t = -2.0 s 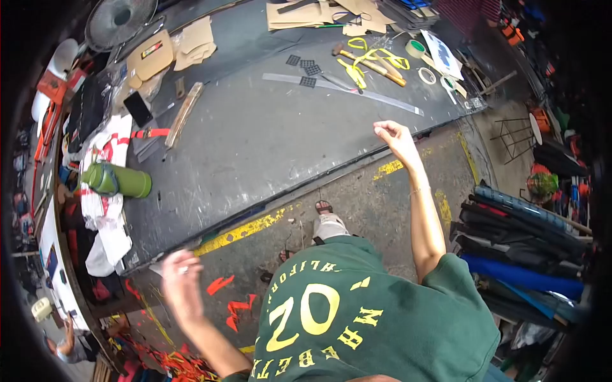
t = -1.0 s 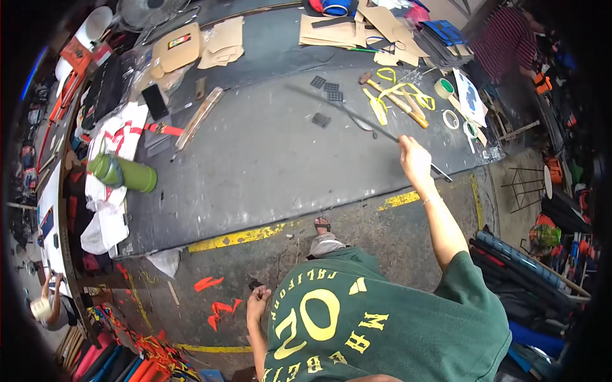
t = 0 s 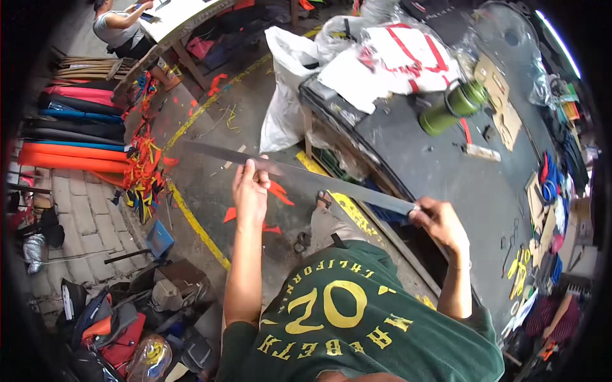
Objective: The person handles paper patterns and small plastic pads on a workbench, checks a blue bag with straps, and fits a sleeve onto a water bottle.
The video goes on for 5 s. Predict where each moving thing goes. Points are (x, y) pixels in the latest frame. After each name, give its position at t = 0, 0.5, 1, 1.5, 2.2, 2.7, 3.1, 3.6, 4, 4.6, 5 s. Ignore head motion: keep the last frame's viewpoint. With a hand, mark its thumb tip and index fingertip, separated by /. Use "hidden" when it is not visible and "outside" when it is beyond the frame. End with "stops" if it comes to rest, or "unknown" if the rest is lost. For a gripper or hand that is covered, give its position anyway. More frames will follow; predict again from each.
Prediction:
long steel ruler: (306, 178) (417, 56) (342, 5) (311, 41) (320, 30) (303, 63) (311, 60) (321, 57) (360, 91) (432, 177) (423, 199)
white woven sack: (285, 91) (285, 91) (311, 92) (303, 87) (303, 79) (300, 77) (298, 78) (300, 72) (297, 67) (309, 48) (309, 48)
left hand: (248, 161)/(256, 157) (278, 55)/(273, 54) (289, 34)/(288, 34) (275, 30)/(274, 34) (279, 23)/(278, 32) (278, 25)/(276, 34) (280, 27)/(278, 37) (287, 24)/(285, 32) (291, 27)/(288, 25) (344, 96)/(365, 85) (376, 168)/(392, 161)
right hand: (413, 213)/(416, 212) (510, 30)/(506, 30) outside (313, 15)/(315, 17) outside (307, 35)/(308, 36) (315, 17)/(317, 18) (325, 17)/(328, 20) (316, 44)/(319, 45) (549, 209)/(535, 206) (462, 270)/(460, 269)

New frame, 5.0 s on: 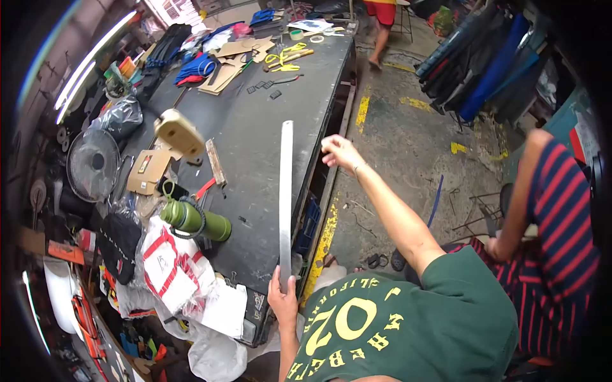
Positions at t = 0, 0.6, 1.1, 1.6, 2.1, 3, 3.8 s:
long steel ruler: (286, 205) (244, 175) (241, 171) stops
yellow measuring tape: (285, 57) (285, 57) (285, 57) (285, 57) (285, 57) (291, 42) (289, 33)
bunch of brown paper patterns: hidden hidden hidden hidden hidden (270, 26) (260, 33)
left hand: (291, 277)/(277, 266) (267, 182)/(258, 176) (366, 138)/(360, 144) (327, 86)/(327, 88) (289, 50)/(289, 46) (291, 41)/(288, 42) (263, 33)/(267, 41)
right hand: (326, 144)/(325, 145) (422, 244)/(420, 246) (414, 144)/(412, 145) (369, 97)/(368, 100) (368, 78)/(370, 80) outside (263, 37)/(259, 38)

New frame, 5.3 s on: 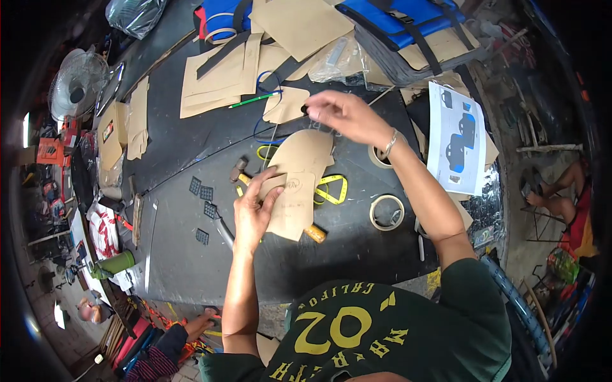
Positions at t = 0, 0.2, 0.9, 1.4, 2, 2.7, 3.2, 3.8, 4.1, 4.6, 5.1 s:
bunch of brown paper patterns: (295, 181) (291, 200) (292, 247) (381, 253) (320, 246) (271, 245) (277, 264) (268, 277) (258, 230) (261, 217) (262, 216)
printed bag design sheet: (456, 138) (456, 138) (456, 138) (456, 143) (469, 141) (461, 135) stops
long brown paper pattern strip: (437, 193) (437, 193) (437, 193) (432, 188) (421, 181) (485, 230) (402, 318) (271, 278) (257, 239) (260, 233) (261, 232)
large square brown paper pattern: (301, 24) (301, 24) (301, 24) (301, 24) (301, 24) (301, 24) (301, 24) (301, 24) (301, 24) (308, 10) (232, 27)
left hand: (281, 190)/(273, 170) (272, 205)/(259, 188) (273, 251)/(274, 240) (362, 243)/(358, 234) (302, 245)/(305, 240) (257, 243)/(257, 236) (260, 249)/(262, 245) (265, 268)/(266, 257) (252, 229)/(244, 219) (257, 223)/(243, 220) (257, 221)/(244, 220)
right hand: (314, 114)/(309, 108) (313, 122)/(310, 115) (444, 199)/(451, 192) (435, 200)/(437, 199) (429, 190)/(437, 183) (489, 255)/(494, 237) (437, 314)/(416, 300) (270, 264)/(270, 255) (274, 144)/(276, 131) (291, 46)/(293, 30) (233, 71)/(228, 64)

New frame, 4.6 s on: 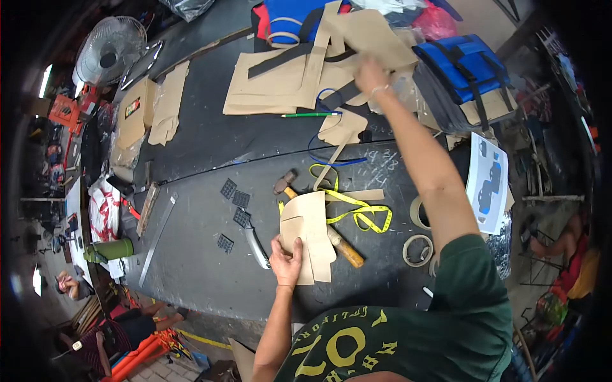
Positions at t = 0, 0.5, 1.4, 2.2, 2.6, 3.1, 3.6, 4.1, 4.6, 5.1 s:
bunch of brown paper patterns: (307, 235) (307, 235) (307, 236) (302, 248) (301, 248) (286, 255) (275, 248) (269, 261) (268, 260) (265, 273)
large square brown paper pattern: (375, 40) (302, 35) (265, 85) stops
oblong rounded brown paper pattern: hidden hidden hidden hidden hidden (355, 81) (334, 84) (334, 219) (311, 233) (322, 246)
left hand: (299, 240)/(282, 235) (299, 238)/(283, 235) (299, 240)/(283, 234) (284, 239)/(288, 232) (299, 247)/(293, 234) (280, 260)/(267, 245) (269, 250)/(264, 237) (258, 260)/(256, 245) (254, 261)/(251, 243) (248, 271)/(250, 254)
right hand: (356, 71)/(361, 56) (301, 81)/(296, 71) (355, 50)/(353, 34) (321, 251)/(320, 246) (309, 259)/(315, 242) (356, 84)/(362, 79) (364, 70)/(365, 65) (324, 269)/(336, 241) (340, 281)/(343, 278) (350, 283)/(360, 280)

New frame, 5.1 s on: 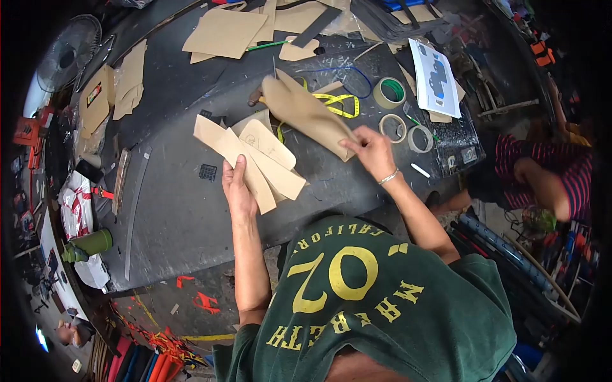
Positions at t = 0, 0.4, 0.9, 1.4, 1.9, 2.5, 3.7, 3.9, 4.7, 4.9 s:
bunch of brown paper patterns: (258, 159) (276, 148) (271, 154) (289, 137) (342, 118) (396, 92) (378, 55) (366, 70) (356, 85) (356, 86)
oblong rounded brown paper pattern: (308, 115) (301, 133) (289, 130) (311, 127) (344, 124) (410, 106) (374, 84) (379, 91) (369, 105) (368, 108)
small brown paper pattern: (298, 50) (298, 50) (298, 50) (298, 50) (298, 50) (301, 52) (356, 82) (340, 98) (332, 113) (332, 116)
left hand: (241, 157)/(239, 145) (262, 150)/(273, 130) (242, 160)/(255, 138) (280, 141)/(257, 130) (329, 128)/(316, 97) (296, 58)/(276, 48) (358, 68)/(345, 51) (309, 34)/(303, 25) (312, 32)/(303, 23) (314, 38)/(303, 23)
right hand: (344, 145)/(352, 141) (314, 156)/(314, 155) (328, 166)/(326, 162) (350, 150)/(335, 165) (356, 122)/(334, 121) (417, 107)/(382, 99) (390, 75)/(348, 68) (386, 84)/(346, 82) (372, 98)/(338, 99) (370, 100)/(336, 102)

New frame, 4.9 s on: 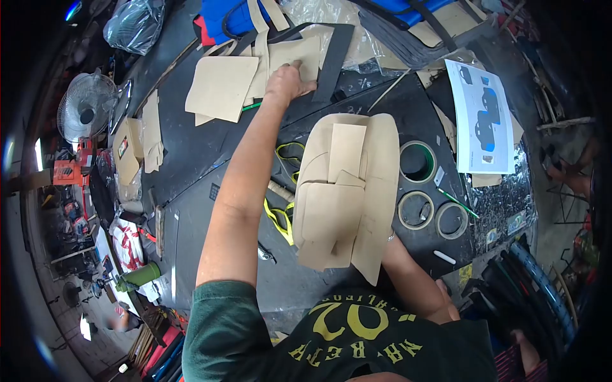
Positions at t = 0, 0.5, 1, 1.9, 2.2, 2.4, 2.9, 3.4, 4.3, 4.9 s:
bunch of brown paper patterns: (347, 191) (352, 205) (308, 215) (376, 168) (395, 143) (355, 100) (330, 55) stops
oblong rounded brown paper pattern: (378, 196) (386, 211) (348, 234) hidden hidden hidden hidden hidden hidden hidden
wide curved brown paper pattern: (292, 60) (256, 59) (286, 227) hidden hidden hidden hidden hidden hidden hidden
small brown paper pattern: (330, 212) (339, 227) hidden hidden hidden hidden hidden hidden hidden hidden
long black strap piece: (334, 61) (334, 61) (334, 61) (334, 61) (338, 47) (253, 43) (175, 208) (185, 195) (251, 281) (208, 268)
narrow brown paper strip: hidden hidden hidden (275, 19) (275, 19) (275, 19) (275, 19) (275, 19) (251, 56) (255, 86)
left hand: (314, 82)/(298, 62) (234, 81)/(226, 70) (271, 270)/(281, 266) (300, 114)/(296, 109) (332, 71)/(318, 66) (267, 60)/(266, 75) (176, 253)/(184, 241) (181, 262)/(195, 247) (242, 277)/(244, 272) (223, 216)/(219, 216)
right hand: (378, 190)/(340, 185) (376, 199)/(340, 191) (350, 224)/(320, 207) (399, 188)/(406, 158) (432, 145)/(429, 119) (385, 96)/(381, 81) (339, 44)/(339, 20) (198, 252)/(191, 248) (240, 51)/(246, 46) (226, 77)/(233, 73)

